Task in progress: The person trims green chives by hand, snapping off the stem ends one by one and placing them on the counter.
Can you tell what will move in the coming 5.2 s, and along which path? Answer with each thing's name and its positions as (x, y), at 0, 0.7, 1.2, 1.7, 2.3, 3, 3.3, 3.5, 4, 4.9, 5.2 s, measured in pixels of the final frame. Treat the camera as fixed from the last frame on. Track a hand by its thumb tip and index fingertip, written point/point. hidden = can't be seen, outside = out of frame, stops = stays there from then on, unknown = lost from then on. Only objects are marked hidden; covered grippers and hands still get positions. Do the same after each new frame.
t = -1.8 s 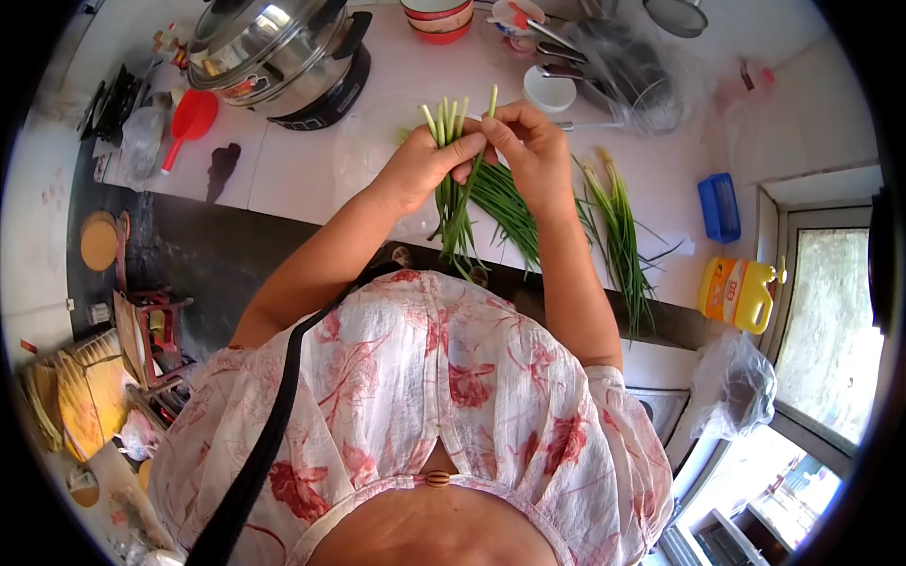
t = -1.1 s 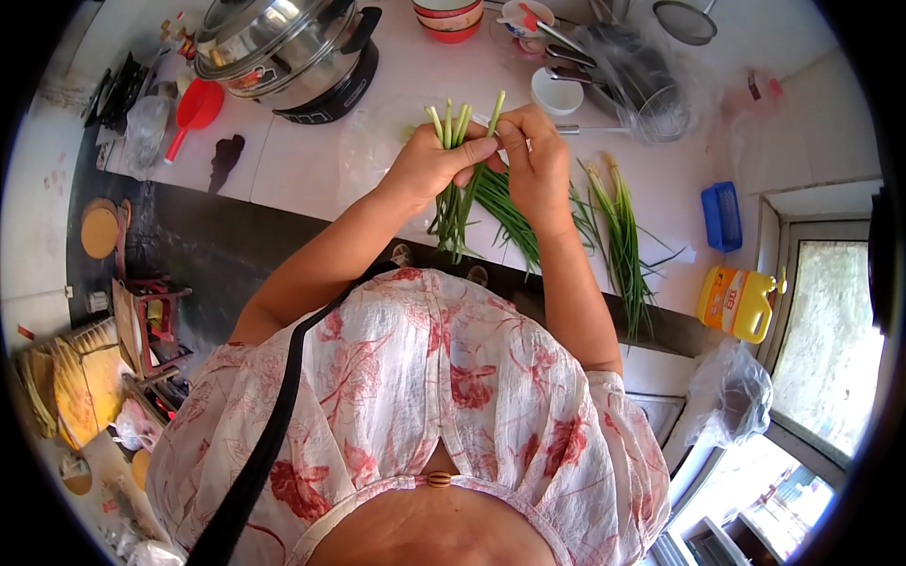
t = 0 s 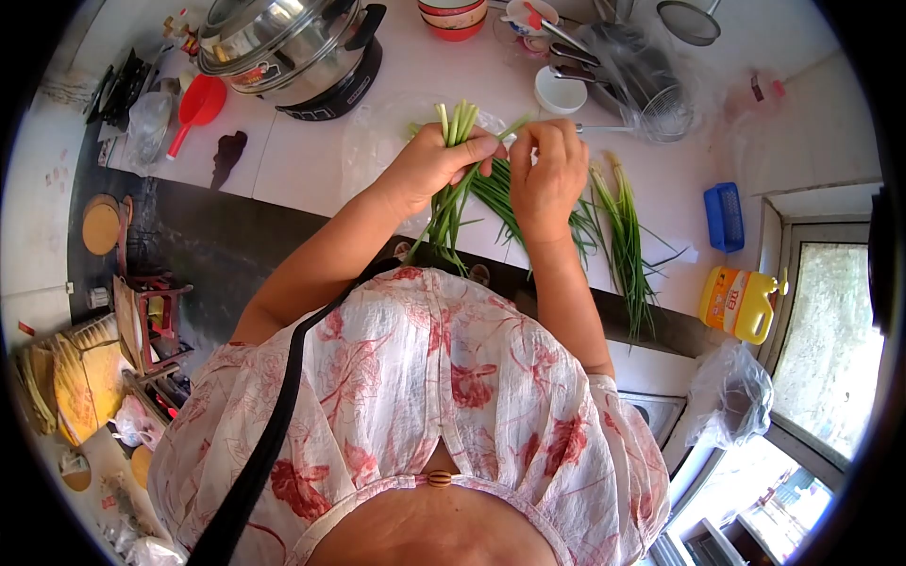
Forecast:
bunch of green chives: (450, 177) (443, 173) (442, 169) (436, 173) (431, 176) (431, 178) (431, 178) (438, 183) (440, 188) (364, 179) (350, 184)
left hand: (495, 142)/(498, 156) (483, 139)/(490, 149) (499, 153)/(488, 149) (495, 163)/(482, 157) (491, 168)/(478, 159) (487, 167)/(472, 158) (491, 170)/(477, 160) (498, 174)/(488, 166) (483, 156)/(492, 165) (342, 107)/(353, 124) (328, 115)/(340, 132)
right hand: (519, 135)/(527, 135) (598, 181)/(601, 189) (517, 128)/(524, 120) (517, 134)/(517, 127) (517, 136)/(516, 134) (517, 141)/(515, 136) (517, 139)/(513, 136) (519, 137)/(510, 134) (552, 146)/(550, 144) (466, 181)/(467, 174) (458, 174)/(458, 170)

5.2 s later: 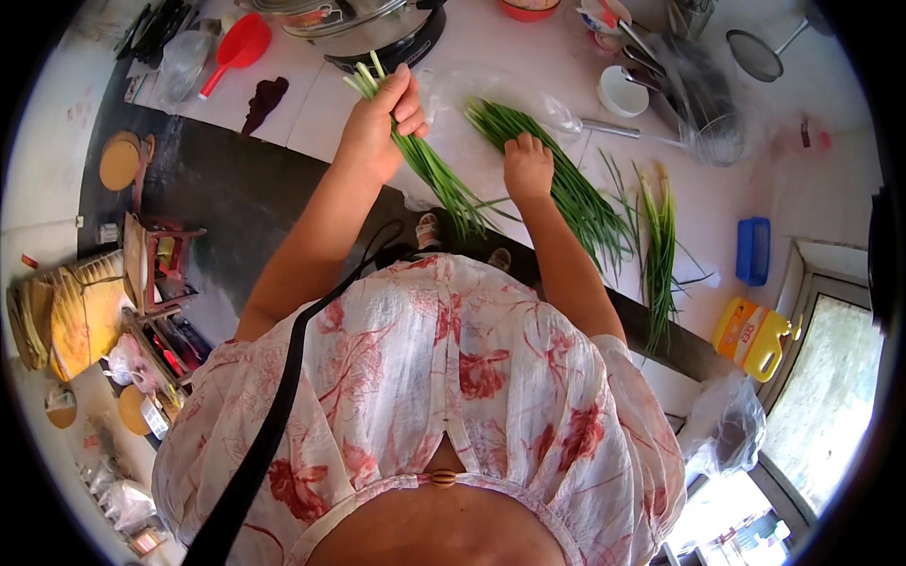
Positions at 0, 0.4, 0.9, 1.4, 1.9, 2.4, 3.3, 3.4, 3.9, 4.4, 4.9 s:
bunch of green chives: (413, 146) (437, 146) (509, 150) (508, 155) (512, 164) (508, 160) (524, 171) (522, 170) (518, 169) stops
single chive stalk: hidden (565, 152) (562, 144) (545, 135) (547, 148) (537, 150) (559, 164) (555, 162) stops
left hand: (402, 69)/(411, 89) (435, 74)/(450, 89) (544, 110)/(550, 107) (549, 115)/(546, 109) (558, 133)/(555, 128) (547, 123)/(553, 121) (575, 153)/(574, 146) (574, 150)/(571, 143) (570, 148)/(566, 142) (575, 146)/(575, 146) (564, 151)/(567, 156)
right hand: (512, 155)/(513, 152) (574, 162)/(573, 149) (567, 144)/(554, 137) (559, 128)/(562, 116) (591, 127)/(595, 119) (696, 156)/(703, 154) (589, 134)/(590, 129) (585, 137)/(586, 131) (585, 140)/(587, 136) (600, 139)/(606, 141) (646, 146)/(650, 144)

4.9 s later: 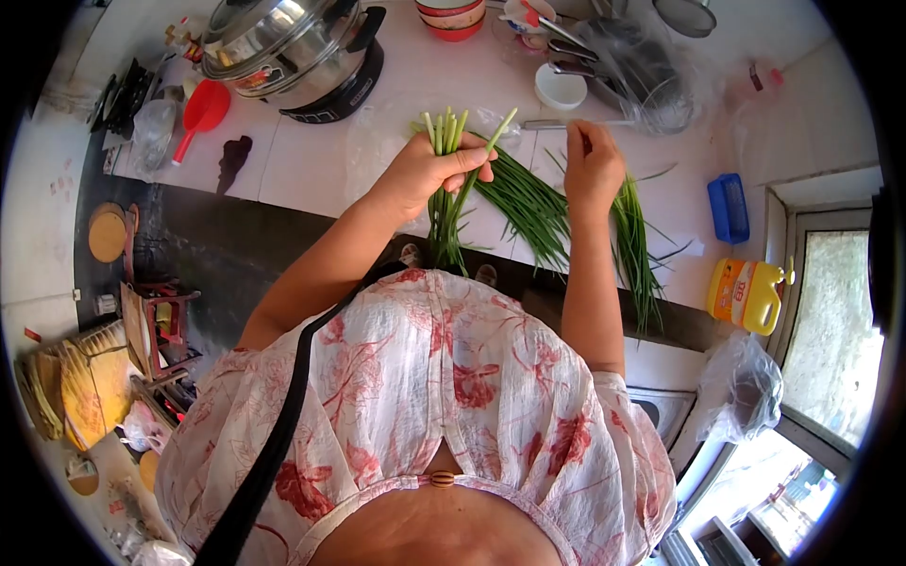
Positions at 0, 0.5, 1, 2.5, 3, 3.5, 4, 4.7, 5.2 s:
bunch of green chives: (446, 187) (444, 183) (445, 182) (443, 179) (439, 180) (449, 183) (448, 185) (438, 176) (386, 169)
single chive stalk: (476, 167) (474, 166) (478, 165) (475, 165) (469, 163) (482, 164) (479, 166) (461, 157) (412, 164)
left hand: (484, 155)/(492, 159) (485, 156)/(479, 150) (492, 160)/(485, 157) (490, 149)/(493, 156) (480, 145)/(489, 154) (498, 155)/(505, 150) (492, 153)/(495, 159) (465, 136)/(474, 153) (383, 98)/(392, 122)
right hand: (574, 130)/(578, 127) (580, 168)/(588, 180) (486, 134)/(490, 139) (537, 119)/(533, 125) (581, 168)/(587, 167) (489, 122)/(500, 138) (501, 121)/(490, 130) (554, 154)/(568, 159) (591, 173)/(598, 180)

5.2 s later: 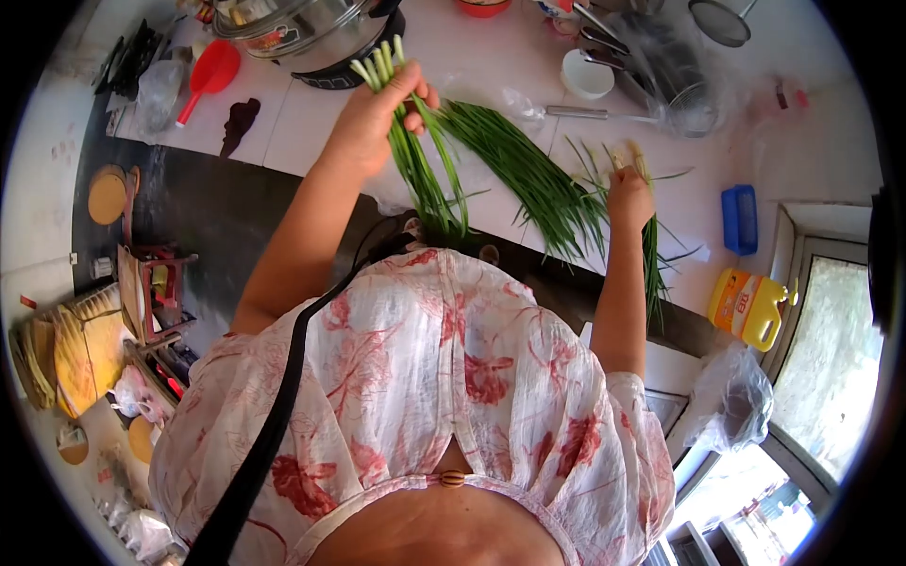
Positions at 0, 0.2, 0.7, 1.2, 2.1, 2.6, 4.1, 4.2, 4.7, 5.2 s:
bunch of green chives: (408, 141) (388, 138) (384, 142) (378, 134) (455, 165) (374, 188) (492, 212) (486, 213) (468, 212) (463, 214)
single chive stalk: hidden hidden hidden hidden (509, 142) (408, 167) (527, 202) (521, 201) (503, 199) (494, 200)
left hand: (411, 66)/(418, 92) (372, 63)/(381, 88) (356, 71)/(370, 88) (342, 64)/(360, 77) (482, 115)/(491, 111) (402, 146)/(412, 147) (548, 180)/(546, 177) (545, 184)/(546, 180) (525, 180)/(521, 174) (516, 181)/(517, 187)
right hand: (612, 166)/(618, 174) (575, 160)/(582, 164) (478, 95)/(478, 91) (465, 143)/(468, 141) (514, 128)/(510, 124) (415, 152)/(419, 143) (562, 175)/(556, 166) (554, 170)/(552, 162) (540, 173)/(538, 167) (534, 169)/(537, 173)

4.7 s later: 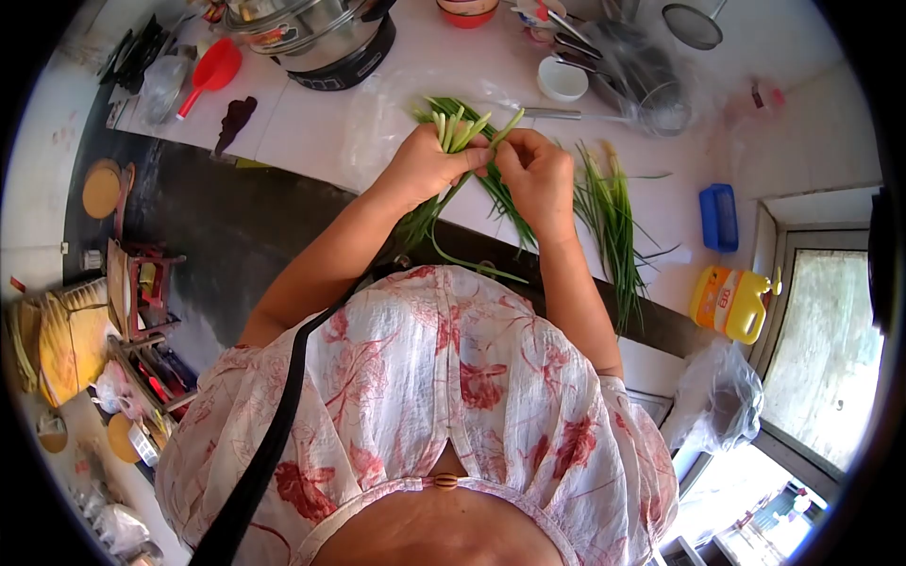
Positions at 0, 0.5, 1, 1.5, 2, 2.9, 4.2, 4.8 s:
right hand: (502, 147)/(502, 144) (498, 146)/(502, 150) (564, 147)/(565, 152) (549, 150)/(544, 146) (498, 142)/(500, 149) (566, 145)/(570, 144) (523, 132)/(509, 133) (528, 134)/(512, 135)

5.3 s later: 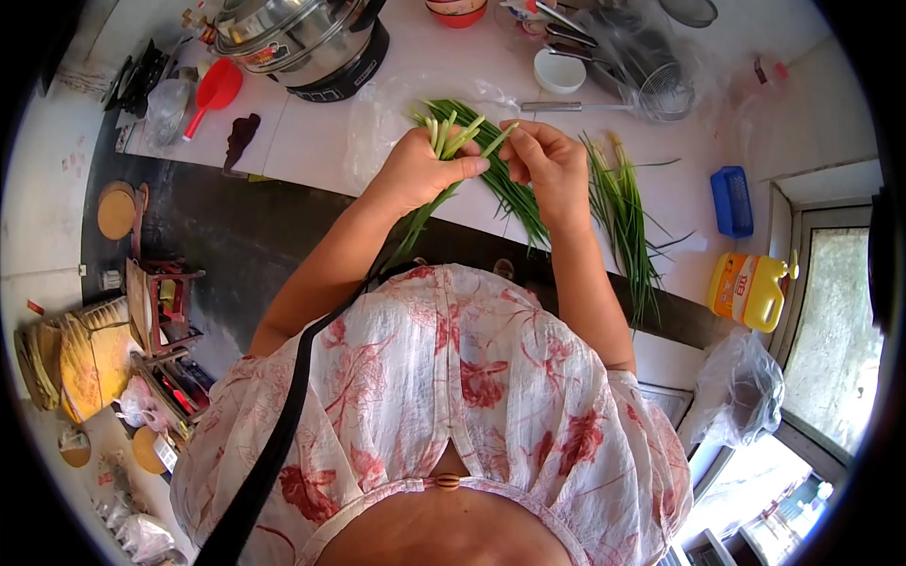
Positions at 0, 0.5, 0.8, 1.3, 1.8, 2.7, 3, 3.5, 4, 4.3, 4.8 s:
left hand: (484, 168)/(471, 160) (484, 166)/(473, 161) (482, 169)/(471, 163) (482, 170)/(471, 164) (488, 169)/(479, 162) (488, 175)/(476, 163) (498, 169)/(484, 161) (492, 158)/(480, 158) (492, 158)/(479, 166) (490, 153)/(491, 164) (470, 136)/(475, 144)
right hand: (517, 131)/(502, 130) (497, 139)/(497, 144) (498, 154)/(497, 135) (515, 131)/(511, 135) (500, 156)/(502, 159) (588, 166)/(594, 166) (510, 143)/(506, 137) (520, 143)/(506, 138) (519, 142)/(505, 143) (521, 137)/(506, 139) (594, 153)/(597, 152)

